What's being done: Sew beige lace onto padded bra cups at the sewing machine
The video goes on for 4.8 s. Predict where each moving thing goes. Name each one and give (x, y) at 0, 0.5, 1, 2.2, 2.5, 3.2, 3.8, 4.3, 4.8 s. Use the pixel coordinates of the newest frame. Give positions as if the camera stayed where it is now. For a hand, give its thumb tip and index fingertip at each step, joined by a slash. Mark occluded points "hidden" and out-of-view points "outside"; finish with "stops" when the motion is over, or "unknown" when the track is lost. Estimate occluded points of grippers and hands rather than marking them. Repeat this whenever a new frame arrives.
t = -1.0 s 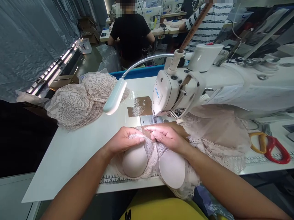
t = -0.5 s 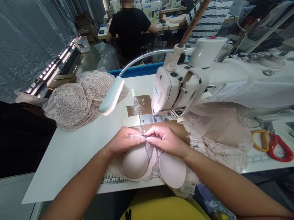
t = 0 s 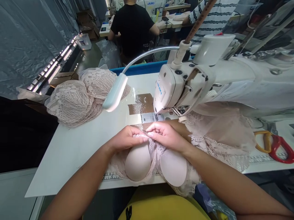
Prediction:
beige lace bra with two joined cups: (155, 161) (155, 161) (131, 171) hidden hidden hidden hidden hidden hidden
black thread snips: (149, 131) (185, 145) (156, 137) (205, 134) (239, 114) (218, 171) hidden hidden hidden
padded bra cup with beige lace: hidden hidden hidden hidden hidden (197, 163) (143, 201) (116, 181) (92, 164)
left hand: (148, 136)/(147, 140) (131, 123)/(136, 130) (125, 171)/(126, 158) unknown
right hand: (148, 133)/(147, 134) (177, 147)/(177, 143) (149, 140)/(145, 141) (200, 133)/(195, 130) (240, 117)/(241, 105) (215, 169)/(207, 161) (190, 145)/(180, 142) (153, 138)/(140, 133) (143, 158)/(131, 150)

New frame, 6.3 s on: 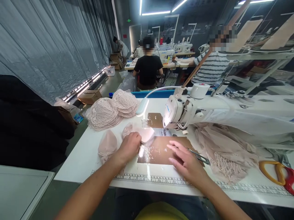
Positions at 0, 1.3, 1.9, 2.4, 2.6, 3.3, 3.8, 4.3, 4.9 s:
padded bra cup with beige lace: (140, 135) (152, 184) (160, 190) (175, 195) (167, 189) (158, 176) (159, 163) (156, 177) (155, 180)
left hand: (142, 142)/(144, 145) (146, 202)/(146, 163) (144, 188)/(150, 194) (161, 193)/(167, 179) (161, 183)/(165, 184) (149, 161)/(155, 164) (166, 182)/(164, 169) (152, 180)/(152, 153) (153, 174)/(155, 167)
right hand: (172, 158)/(166, 146) (166, 204)/(161, 198) (181, 180)/(187, 186) (169, 183)/(165, 173) (165, 180)/(163, 152) (166, 169)/(178, 178) (167, 160)/(170, 167) (160, 177)/(157, 177) (157, 167)/(160, 172)

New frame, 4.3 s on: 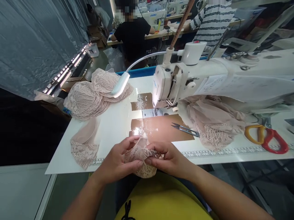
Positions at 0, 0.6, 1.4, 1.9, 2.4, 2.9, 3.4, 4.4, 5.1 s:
padded bra cup with beige lace: (144, 159) (143, 161) (151, 158) (119, 122) (148, 118) (150, 122) (147, 114) (130, 119) (124, 128)
padded bra cup with beige lace: (85, 144) (85, 144) (85, 144) (85, 144) (85, 144) (85, 144) (85, 144) (85, 144) (101, 158)
left hand: (140, 163)/(139, 136) (141, 156)/(143, 149) (149, 149)/(149, 148) (116, 117)/(115, 118) (162, 128)/(157, 132) (157, 122)/(160, 120) (155, 117)/(158, 115) (139, 118)/(139, 111) (91, 151)/(93, 151)
right hand: (147, 159)/(144, 159) (145, 149)/(148, 153) (152, 144)/(155, 148) (172, 128)/(170, 128) (165, 124)/(161, 127) (165, 123)/(158, 122) (164, 121)/(157, 117) (166, 120)/(159, 118) (152, 150)/(146, 125)

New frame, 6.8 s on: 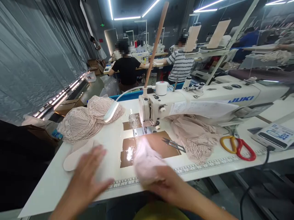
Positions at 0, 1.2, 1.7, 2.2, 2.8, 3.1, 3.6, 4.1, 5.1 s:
padded bra cup with beige lace: (148, 164) (144, 173) (136, 176) (144, 172) (146, 180) (146, 180) (148, 177) (141, 158) (133, 138)
left hand: (109, 181)/(107, 157) (131, 180)/(136, 169) (121, 159)/(131, 154) (132, 192)/(129, 204) (142, 178)/(142, 175) (139, 168)/(140, 171) (140, 161)/(143, 166) unknown
right hand: (145, 192)/(143, 194) (149, 163)/(155, 154) (150, 163)/(149, 169) (155, 154)/(157, 155) (142, 162)/(146, 168) (142, 160)/(147, 167) (143, 159)/(145, 161) (158, 142)/(155, 141) (152, 141)/(148, 140)

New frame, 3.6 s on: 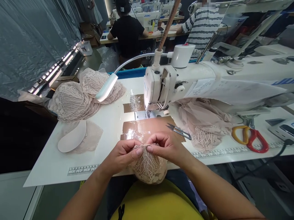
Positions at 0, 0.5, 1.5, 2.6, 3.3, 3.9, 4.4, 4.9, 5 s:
padded bra cup with beige lace: (150, 164) (143, 143) (135, 120) (133, 116) (146, 145) (143, 140) (140, 131) (139, 126) (139, 126)
right hand: (146, 148)/(147, 149) (164, 130)/(161, 127) (155, 126)/(150, 124) (157, 125)/(149, 121) (156, 126)/(150, 126) (157, 124)/(151, 122) (159, 122)/(153, 121) (161, 135)/(152, 132) (160, 138)/(152, 135)

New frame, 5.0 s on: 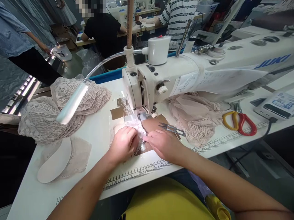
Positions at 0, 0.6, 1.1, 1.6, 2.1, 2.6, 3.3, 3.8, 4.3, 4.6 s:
padded bra cup with beige lace: (129, 134) (130, 135) (129, 135) (129, 136) (129, 135) (129, 135) (124, 123) (123, 119) (122, 119) (124, 130)
left hand: (137, 136)/(138, 139) (136, 136)/(137, 136) (144, 146)/(146, 137) (145, 147)/(148, 139) (140, 141)/(147, 134) (133, 139)/(143, 130) (136, 131)/(142, 126) (134, 126)/(141, 122) (131, 122)/(139, 119) (130, 123)/(131, 119)
right hand: (154, 142)/(145, 140) (155, 144)/(149, 144) (154, 145)/(148, 144) (157, 140)/(148, 139) (155, 138)/(150, 139) (156, 139)/(151, 141) (149, 131)/(147, 133) (149, 128)/(141, 124) stops

